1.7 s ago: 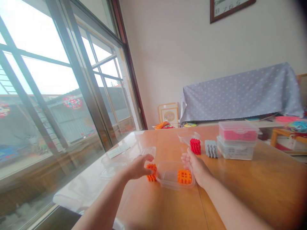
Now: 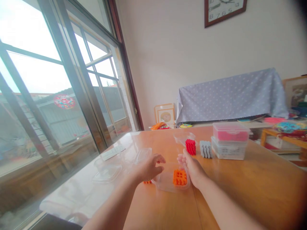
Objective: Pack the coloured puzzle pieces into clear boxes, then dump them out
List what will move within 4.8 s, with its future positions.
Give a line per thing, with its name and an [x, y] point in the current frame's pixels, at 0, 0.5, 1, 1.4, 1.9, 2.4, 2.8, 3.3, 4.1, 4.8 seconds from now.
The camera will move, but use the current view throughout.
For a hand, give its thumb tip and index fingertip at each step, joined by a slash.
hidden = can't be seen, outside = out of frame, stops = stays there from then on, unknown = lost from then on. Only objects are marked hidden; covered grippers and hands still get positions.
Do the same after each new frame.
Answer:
orange puzzle piece: [146, 170] [146, 170] [147, 170] [146, 169] [147, 169] [162, 170] [165, 178] [166, 180] [163, 179] hidden
orange puzzle piece: hidden hidden hidden hidden hidden hidden hidden hidden [146, 171] [163, 177]
left hand: [161, 169]/[165, 165] [145, 178]/[149, 166] [145, 173]/[149, 162] [144, 176]/[148, 165] [145, 175]/[148, 165] [162, 179]/[163, 169] [162, 177]/[166, 172] [163, 177]/[166, 182] [143, 177]/[148, 166] [160, 179]/[163, 170]

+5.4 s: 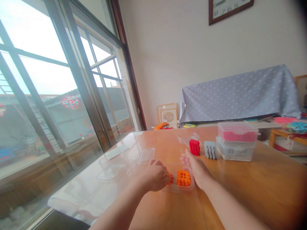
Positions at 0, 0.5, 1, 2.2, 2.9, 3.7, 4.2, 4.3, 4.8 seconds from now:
orange puzzle piece: hidden hidden [151, 180] [165, 173] [169, 178] [166, 176] hidden hidden hidden
orange puzzle piece: hidden hidden hidden hidden hidden [150, 173] [164, 172] [164, 172] [167, 177]

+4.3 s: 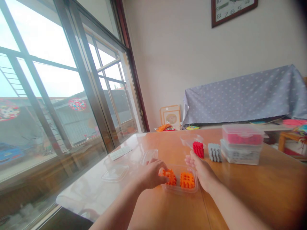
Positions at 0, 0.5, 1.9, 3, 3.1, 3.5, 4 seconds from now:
orange puzzle piece: [168, 173] [171, 178] [163, 188] stops
left hand: [166, 181]/[167, 172] [174, 179]/[177, 183] [157, 207]/[156, 188] [154, 204]/[156, 189] [154, 204]/[156, 189] [150, 203]/[154, 189] [143, 192]/[140, 179]
right hand: [191, 153]/[186, 157] [192, 153]/[187, 157] [180, 201]/[174, 198] [172, 174]/[174, 177] [172, 176]/[174, 177] [171, 178]/[172, 178] [153, 181]/[152, 168]

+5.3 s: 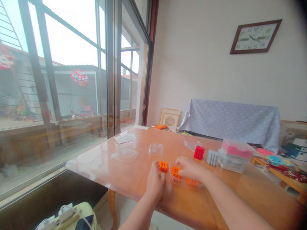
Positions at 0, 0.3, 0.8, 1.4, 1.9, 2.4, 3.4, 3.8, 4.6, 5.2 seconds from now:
orange puzzle piece: [163, 165] [163, 165] [163, 165] [161, 164] [179, 158] [191, 173] [190, 175] stops
orange puzzle piece: hidden hidden hidden hidden [163, 166] [163, 166] [161, 164] [174, 159] [176, 170] [176, 170]
right hand: [183, 171]/[177, 166] [185, 170]/[182, 170] [179, 163]/[175, 161] [164, 169]/[163, 166] [181, 164]/[176, 158] [197, 174]/[191, 167] [164, 169]/[163, 166] [177, 164]/[173, 159] [179, 176]/[179, 170] [181, 173]/[174, 170]

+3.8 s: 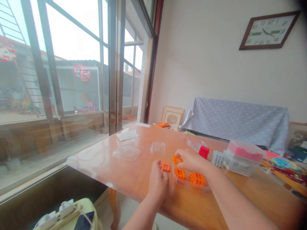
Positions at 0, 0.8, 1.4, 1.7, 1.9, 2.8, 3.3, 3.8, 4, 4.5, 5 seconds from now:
orange puzzle piece: [178, 159] [180, 171] stops
orange puzzle piece: [166, 167] [166, 167] [166, 167] [166, 167] [166, 167] [176, 156] [196, 175] stops
left hand: [163, 175]/[162, 163] [163, 174]/[163, 164] [163, 174]/[164, 164] [163, 174]/[162, 163] [162, 174]/[160, 162] [163, 175]/[163, 164] [164, 175]/[164, 165] [185, 185]/[183, 170] [189, 189]/[186, 176] [195, 185]/[185, 179] [156, 156]/[156, 155]
right hand: [181, 165]/[178, 159] [184, 177]/[183, 171] [186, 174]/[179, 170] [182, 167]/[178, 163] [172, 163]/[168, 155] [179, 162]/[176, 159] [190, 164]/[186, 156] [221, 178]/[217, 177] [218, 178]/[213, 180] [216, 179]/[213, 185] [215, 179]/[212, 186]

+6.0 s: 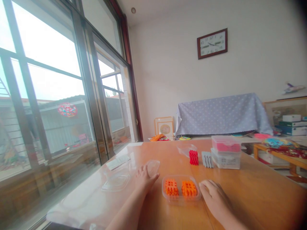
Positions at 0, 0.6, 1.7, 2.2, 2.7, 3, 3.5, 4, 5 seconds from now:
clear plastic lid: [151, 169] [147, 158] [179, 183] stops
left hand: [155, 175]/[148, 169] [147, 165]/[146, 169] [168, 172]/[165, 173] [166, 172]/[165, 175] unknown
right hand: [201, 186]/[201, 191] [204, 184]/[203, 190] [204, 182]/[206, 191] [200, 183]/[197, 180] [198, 188]/[193, 178] stops

